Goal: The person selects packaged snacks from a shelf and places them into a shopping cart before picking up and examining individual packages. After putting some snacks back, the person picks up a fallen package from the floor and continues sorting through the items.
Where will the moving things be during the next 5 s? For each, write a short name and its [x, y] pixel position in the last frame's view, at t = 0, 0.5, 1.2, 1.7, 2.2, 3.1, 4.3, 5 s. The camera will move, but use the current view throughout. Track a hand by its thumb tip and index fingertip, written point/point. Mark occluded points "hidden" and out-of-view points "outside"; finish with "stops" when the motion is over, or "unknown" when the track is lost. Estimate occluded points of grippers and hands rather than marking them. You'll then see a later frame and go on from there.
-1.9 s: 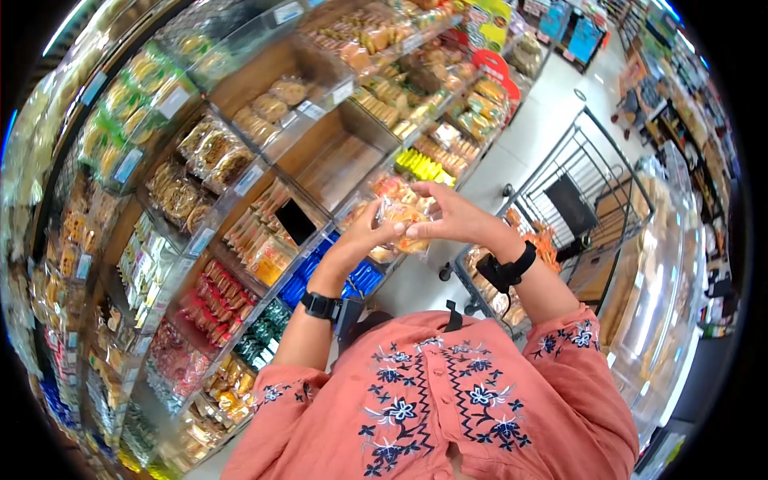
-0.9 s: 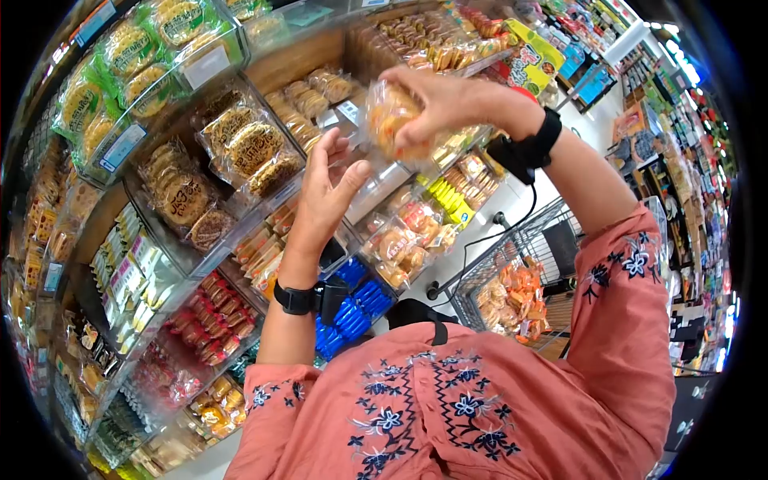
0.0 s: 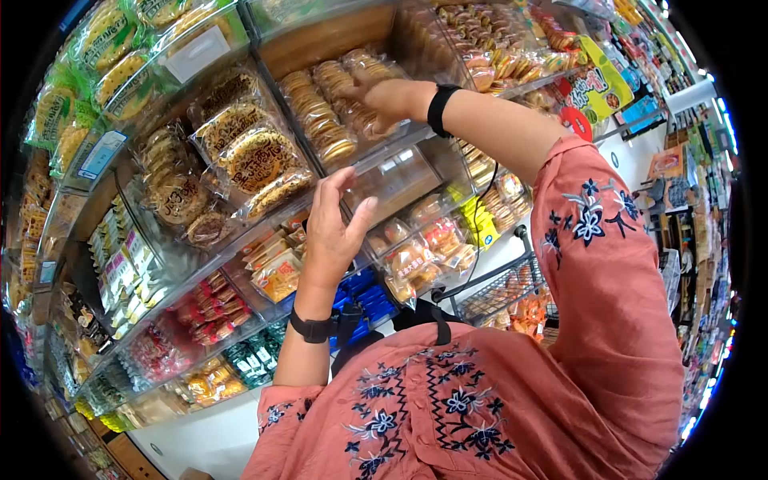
round pastry in clear wrapper: hidden hidden hidden hidden hidden hidden [522, 366] [514, 346]
left hand: [372, 201]/[352, 171] [369, 201]/[352, 172] [368, 202]/[353, 175] [395, 254]/[392, 232] unknown
right hand: [378, 135]/[338, 88] [388, 134]/[397, 111] [371, 129]/[382, 116] [470, 156]/[464, 141] unknown

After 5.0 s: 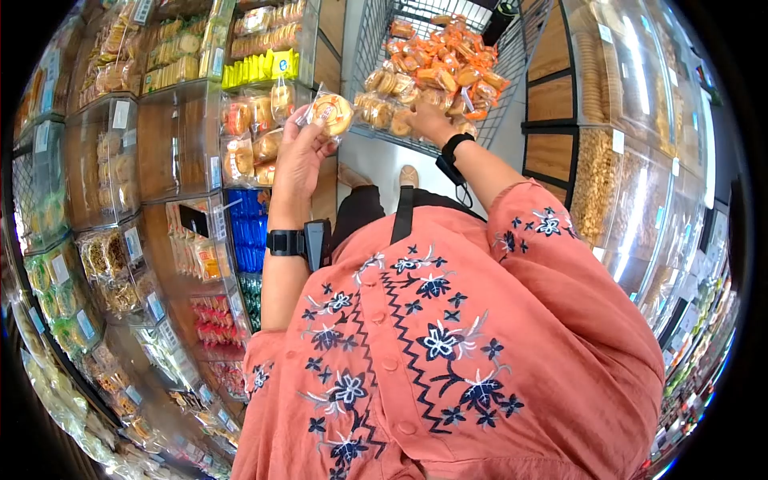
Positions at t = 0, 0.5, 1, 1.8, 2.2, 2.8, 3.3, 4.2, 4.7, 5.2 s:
round pastry in clear wrapper: [330, 114] [314, 115] [311, 111] [319, 82] [326, 89] [340, 92] [344, 92] [382, 34] [367, 13] [379, 56]
round pastry in clear wrapper: hidden [402, 122] [402, 124] [390, 74] [373, 85] [374, 91] [375, 92] [388, 27] [373, 8] [399, 54]
left hand: [318, 120]/[311, 108] [300, 119]/[297, 110] [295, 116]/[296, 107] [301, 91]/[315, 87] [313, 97]/[324, 91] [328, 100]/[338, 93] [332, 98]/[341, 87] [415, 111]/[428, 119] [432, 105]/[443, 120] [328, 71]/[347, 76]
right hand: [408, 117]/[413, 115] [403, 123]/[411, 113] [402, 122]/[408, 114] [416, 67]/[405, 60] [401, 74]/[386, 64] [397, 76]/[385, 71] [397, 76]/[383, 70] [397, 17]/[391, 17] [373, 10]/outside [403, 35]/[393, 26]

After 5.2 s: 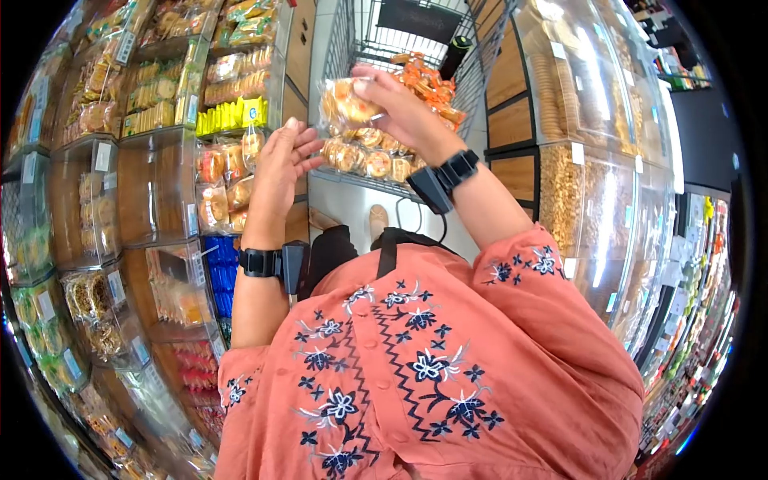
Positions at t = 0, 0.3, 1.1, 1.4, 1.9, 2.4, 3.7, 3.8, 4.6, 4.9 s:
round pastry in clear wrapper: [338, 106] [333, 120] [322, 125] [319, 125] [326, 139] hidden hidden hidden hidden hidden
round pastry in clear wrapper: [356, 102] [350, 123] [343, 127] [380, 108] [338, 138] [306, 147] [305, 145] [313, 142] [328, 155] hidden
round pastry in clear wrapper: hidden hidden hidden hidden hidden [379, 162] [393, 133] [398, 123] [354, 166] [327, 155]
left hand: [293, 123]/[311, 126] [325, 127]/[336, 124] [305, 131]/[317, 125] [301, 129]/[314, 123] [314, 130]/[335, 129] [297, 146]/[306, 144] [292, 144]/[303, 140] [300, 139]/[311, 137] [333, 150]/[336, 148] [316, 150]/[319, 145]
right hand: [359, 84]/[351, 75] [354, 109]/[345, 97] [364, 123]/[354, 115] [398, 98]/[383, 93] [344, 121]/[337, 120] [384, 143]/[387, 146] [399, 129]/[398, 115] [409, 118]/[405, 103] [357, 145]/[351, 137] [397, 127]/[398, 129]

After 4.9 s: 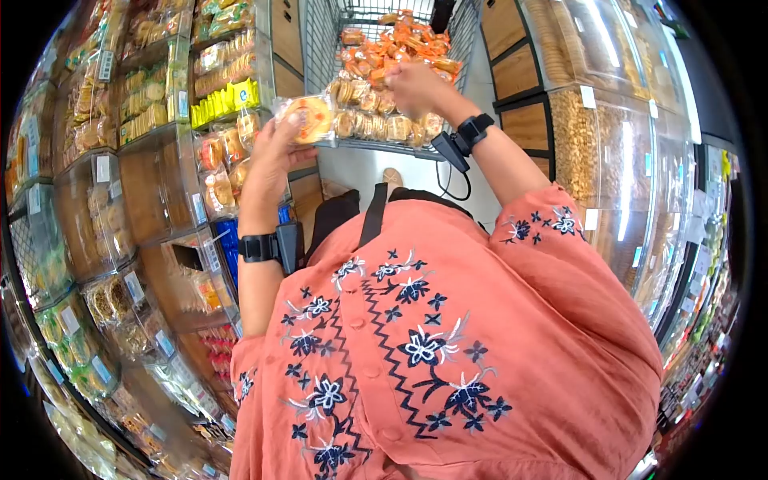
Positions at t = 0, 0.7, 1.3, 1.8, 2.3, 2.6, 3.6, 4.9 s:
round pastry in clear wrapper: [307, 120] [274, 149] [188, 210] [145, 274] [152, 298] [149, 303] [106, 302] [93, 203]
round pastry in clear wrapper: hidden [413, 128] [354, 113] [139, 231] [138, 289] [150, 296] [115, 290] [101, 193]
left hand: [294, 117]/[301, 112] [259, 150]/[269, 143] [179, 210]/[191, 189] [140, 276]/[148, 252] [147, 303]/[153, 280] [144, 306]/[151, 280] [116, 310]/[101, 281] [96, 238]/[84, 249]
right hand: [385, 83]/[387, 85] [397, 120]/[394, 119] [362, 99]/[354, 97] [136, 237]/[142, 207] [129, 292]/[135, 273] [136, 308]/[140, 289] [116, 301]/[96, 270] [103, 192]/[89, 208]

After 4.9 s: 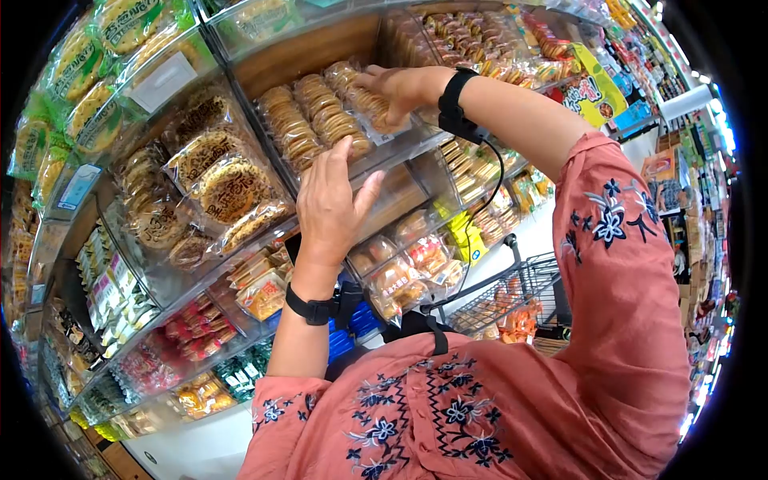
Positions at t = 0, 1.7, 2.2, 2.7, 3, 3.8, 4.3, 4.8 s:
round pastry in clear wrapper: hidden hidden hidden hidden hidden [482, 382] [486, 386] [501, 391]
left hand: [377, 176]/[349, 138] [369, 173]/[354, 145] [370, 193]/[361, 166] unknown
right hand: [391, 123]/[353, 83] [377, 114]/[386, 76] [439, 51]/[421, 66] unknown

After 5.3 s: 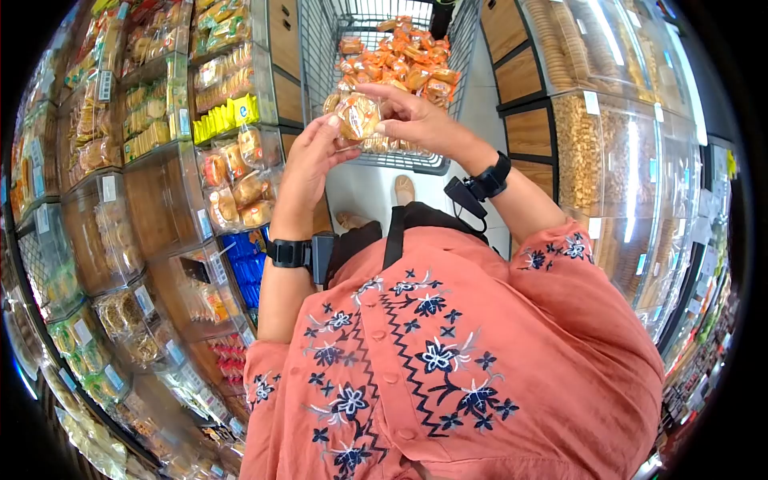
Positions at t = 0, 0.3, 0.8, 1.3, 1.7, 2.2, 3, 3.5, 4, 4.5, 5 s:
round pastry in clear wrapper: [358, 116] [339, 123] [288, 154] [282, 168] [288, 165] [310, 143] [319, 143] [327, 142] [332, 141] [332, 138] [306, 146]
round pastry in clear wrapper: hidden hidden hidden [388, 119] [391, 118] [381, 118] [382, 138] [389, 131] [373, 135] [353, 142] [314, 144]
left hand: [333, 117]/[346, 115] [316, 124]/[323, 117] [271, 161]/[278, 153] [265, 174]/[270, 168] [271, 171]/[278, 163] [293, 143]/[304, 136] [302, 142]/[310, 136] [310, 137]/[319, 131] [315, 136]/[326, 129] [332, 132]/[338, 131] [304, 137]/[307, 136]
right hand: [380, 128]/[361, 93] [374, 121]/[364, 91] [393, 117]/[393, 107] [387, 114]/[395, 108] [389, 122]/[394, 123] [411, 113]/[409, 110] [397, 113]/[391, 113] [389, 104]/[376, 105] [375, 127]/[360, 116] [359, 132]/[352, 124] [401, 103]/[405, 109]

